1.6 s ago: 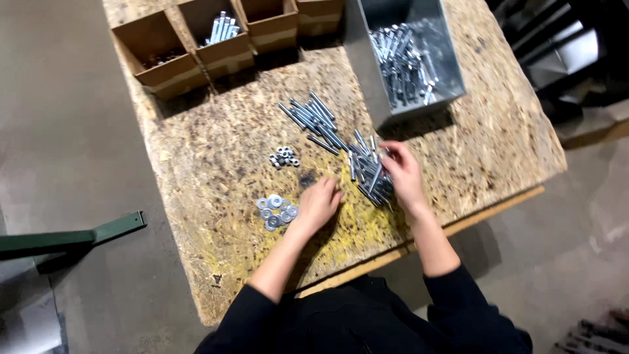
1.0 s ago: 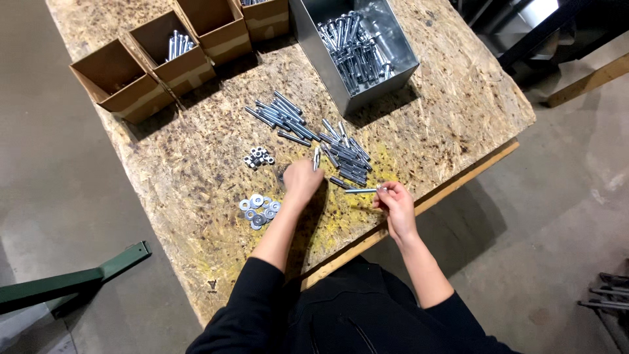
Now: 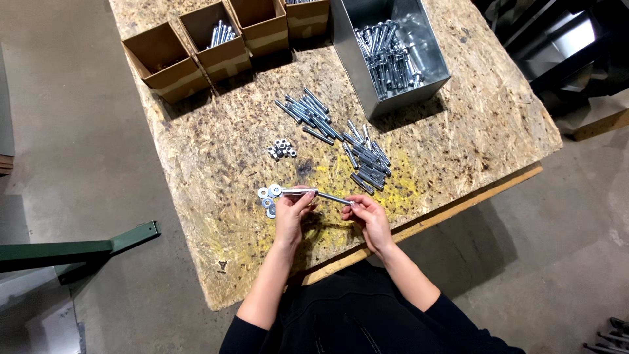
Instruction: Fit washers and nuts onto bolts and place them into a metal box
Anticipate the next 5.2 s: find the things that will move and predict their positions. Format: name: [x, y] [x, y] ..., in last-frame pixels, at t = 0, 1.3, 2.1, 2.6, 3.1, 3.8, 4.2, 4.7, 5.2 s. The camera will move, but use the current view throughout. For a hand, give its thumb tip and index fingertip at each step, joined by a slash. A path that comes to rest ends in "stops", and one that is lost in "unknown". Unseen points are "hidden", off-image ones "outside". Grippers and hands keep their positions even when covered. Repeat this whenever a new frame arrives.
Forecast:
long steel bolt: [335, 199] [333, 200] [333, 202] [332, 191] [339, 183] [339, 195] [341, 203] [338, 227] [336, 216]
steel sleeve tube: [299, 192] [332, 201] [332, 201] [332, 190] [338, 183] [337, 195] [338, 203] [337, 227] [335, 216]
flat steel washer: hidden hidden [320, 197] [321, 188] [328, 180] [326, 194] [323, 203] [321, 229] [323, 216]
small hex nut: hidden hidden hidden hidden hidden [320, 195] [319, 202] [317, 229] [320, 217]
left hand: [313, 192]/[308, 187] [295, 202]/[289, 198] [321, 212]/[321, 192] [286, 164]/[291, 155] [291, 162]/[289, 157] [318, 203]/[319, 198] [320, 207]/[320, 210] [317, 226]/[316, 245] [319, 223]/[323, 213]
right hand: [353, 204]/[347, 198] [348, 198]/[341, 195] [347, 204]/[340, 198] [348, 194]/[341, 189] [355, 187]/[348, 182] [356, 197]/[348, 191] [358, 203]/[348, 197] [357, 225]/[344, 220] [353, 217]/[341, 212]

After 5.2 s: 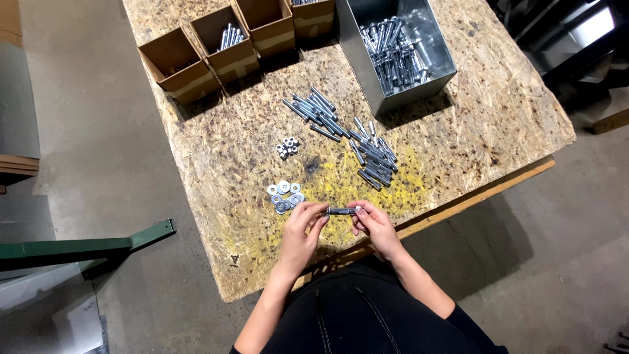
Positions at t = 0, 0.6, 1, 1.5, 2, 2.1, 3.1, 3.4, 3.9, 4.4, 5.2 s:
long steel bolt: [342, 210] [342, 205] [343, 205] [342, 205] [338, 205] [339, 205] [375, 189] [416, 134] [387, 43] hidden hidden
steel sleeve tube: [341, 210] [341, 205] [342, 205] [342, 205] [338, 205] [339, 205] [375, 189] [416, 134] hidden hidden hidden
flat steel washer: [329, 210] [329, 204] [329, 204] [328, 205] [325, 206] [325, 206] [371, 180] [413, 125] hidden hidden hidden
small hex nut: [326, 210] [326, 204] [325, 204] [324, 205] [322, 204] [322, 205] [370, 178] [412, 122] hidden hidden hidden
left hand: [325, 217]/[329, 207] [326, 212]/[327, 195] [323, 210]/[326, 200] [325, 211]/[326, 194] [321, 202]/[324, 217] [320, 203]/[324, 216] [361, 182]/[362, 181] [370, 168]/[373, 170] [361, 172]/[363, 171] [360, 178]/[362, 181] [332, 146]/[334, 139]
right hand: [358, 211]/[347, 206] [359, 207]/[348, 201] [357, 206]/[347, 202] [356, 207]/[345, 201] [353, 207]/[343, 202] [352, 206]/[342, 202] [376, 201]/[374, 195] [415, 140]/[413, 141] [383, 43]/[388, 45] [357, 43]/[363, 40] [407, 72]/[404, 65]

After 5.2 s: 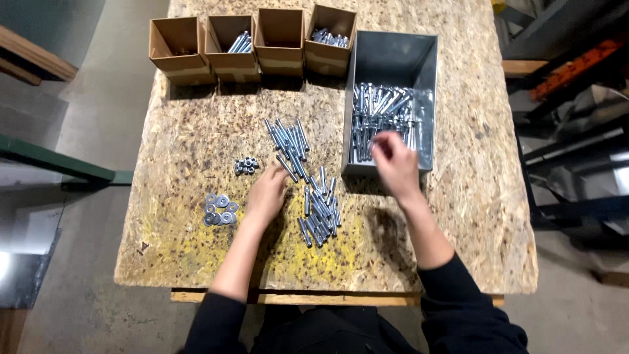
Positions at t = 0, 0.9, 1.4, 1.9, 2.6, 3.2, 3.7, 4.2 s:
long steel bolt: [286, 167] [284, 183] [243, 231] [290, 244] [302, 238] [286, 230] [286, 221] [284, 224]
steel sleeve tube: hidden hidden hidden hidden [277, 211] [283, 229] [287, 221] [285, 224]
left hand: [282, 184]/[288, 178] [279, 194]/[282, 186] [226, 220]/[228, 215] [285, 232]/[295, 231] [281, 219]/[276, 202] [283, 234]/[279, 209] [216, 204]/[207, 192] [215, 203]/[207, 198]
right hand: [370, 150]/[368, 143] [278, 234]/[286, 219] [249, 247]/[246, 241] [290, 263]/[288, 256] [313, 257]/[310, 248] [297, 245]/[292, 233] [296, 231]/[289, 229] [294, 233]/[288, 236]

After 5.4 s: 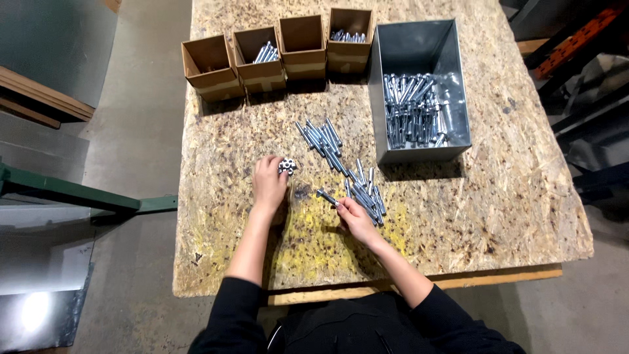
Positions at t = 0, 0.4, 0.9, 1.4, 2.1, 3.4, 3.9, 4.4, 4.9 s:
long steel bolt: [328, 198] [333, 195] [333, 219] [331, 225] [333, 222] [348, 217] [404, 175] hidden hidden
steel sleeve tube: [329, 199] [334, 196] [333, 219] [331, 225] [333, 222] [348, 217] [404, 175] hidden hidden
flat steel washer: [321, 193] [326, 190] [320, 217] [317, 226] [323, 220] hidden [407, 166] hidden hidden
small hex nut: hidden [286, 161] [315, 215] [313, 225] [319, 220] hidden [406, 163] hidden hidden
left hand: [288, 174]/[285, 161] [290, 166]/[288, 161] [316, 221]/[317, 212] [312, 225]/[315, 231] [318, 225]/[323, 222] [346, 206]/[332, 214] [362, 189]/[359, 194] [343, 190]/[343, 194] [332, 193]/[332, 194]
right hand: [339, 206]/[335, 210] [343, 203]/[338, 206] [345, 225]/[341, 224] [343, 227]/[341, 223] [344, 225]/[337, 226] [351, 226]/[346, 227] [402, 182]/[401, 179] [444, 117]/[440, 118] [436, 120]/[439, 123]

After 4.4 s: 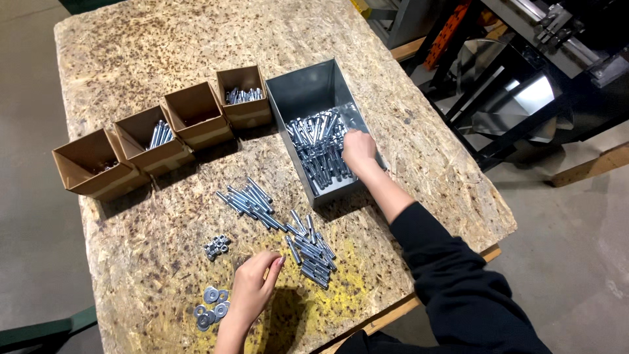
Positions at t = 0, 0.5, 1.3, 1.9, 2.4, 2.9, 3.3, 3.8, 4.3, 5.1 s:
long steel bolt: hidden hidden hidden hidden [265, 254] [269, 272] [275, 268] [270, 278] [262, 269] [275, 261]
steel sleeve tube: hidden hidden [270, 258] [212, 307] [232, 286] [256, 278] [275, 268] [270, 278] [262, 269] [275, 261]
flat steel washer: hidden hidden hidden hidden hidden hidden hidden [208, 292] [242, 278] [262, 260]
left hand: [280, 261]/[282, 264] [273, 261]/[273, 260] [275, 267]/[268, 274] [218, 308]/[214, 307] [223, 291]/[230, 285] [254, 285]/[256, 278] [234, 283]/[225, 274] [208, 292]/[205, 291] [237, 286]/[239, 279] [217, 264]/[211, 260]
right hand: [356, 147]/[353, 148] [349, 152]/[354, 152] [277, 231]/[274, 225] [251, 211]/[252, 206] [281, 244]/[276, 242] [286, 267]/[278, 261] [291, 263]/[284, 260] [286, 271]/[279, 271] [277, 265]/[272, 263] [290, 260]/[285, 259]

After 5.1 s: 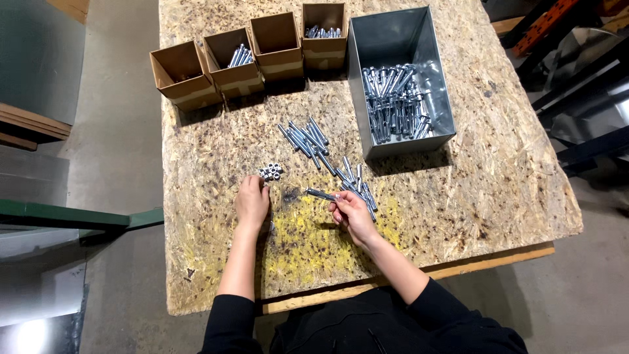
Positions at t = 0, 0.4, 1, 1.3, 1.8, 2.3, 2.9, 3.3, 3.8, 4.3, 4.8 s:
long steel bolt: [323, 196] [317, 200] [319, 206] [320, 205] [316, 206] [319, 202] [326, 199] [328, 207] [388, 142] hidden hidden
steel sleeve tube: [323, 196] [317, 200] [318, 206] [320, 205] [316, 206] [319, 202] [326, 199] [328, 207] [388, 142] hidden hidden
flat steel washer: [312, 192] [305, 197] [302, 207] [309, 204] [303, 205] [307, 202] [313, 199] [317, 205] [388, 133] hidden hidden
small hex nut: [262, 181] [291, 198] [298, 207] [305, 204] [299, 205] [304, 202] [309, 199] hidden hidden hidden hidden
left hand: [267, 189]/[263, 184] [292, 203]/[288, 194] [301, 210]/[299, 204] [307, 212]/[307, 204] [299, 206]/[298, 196] [304, 202]/[306, 202] [310, 202]/[309, 201] [318, 204]/[313, 213] [332, 189]/[337, 191] [315, 188]/[318, 191] [306, 196]/[310, 197]
right hand: [337, 198]/[332, 196] [334, 201]/[328, 198] [334, 205]/[328, 201] [337, 202]/[329, 201] [333, 204]/[327, 201] [336, 201]/[330, 199] [342, 200]/[336, 197] [340, 208]/[335, 212] [388, 144]/[387, 148] [385, 81]/[384, 67] [385, 88]/[384, 82]

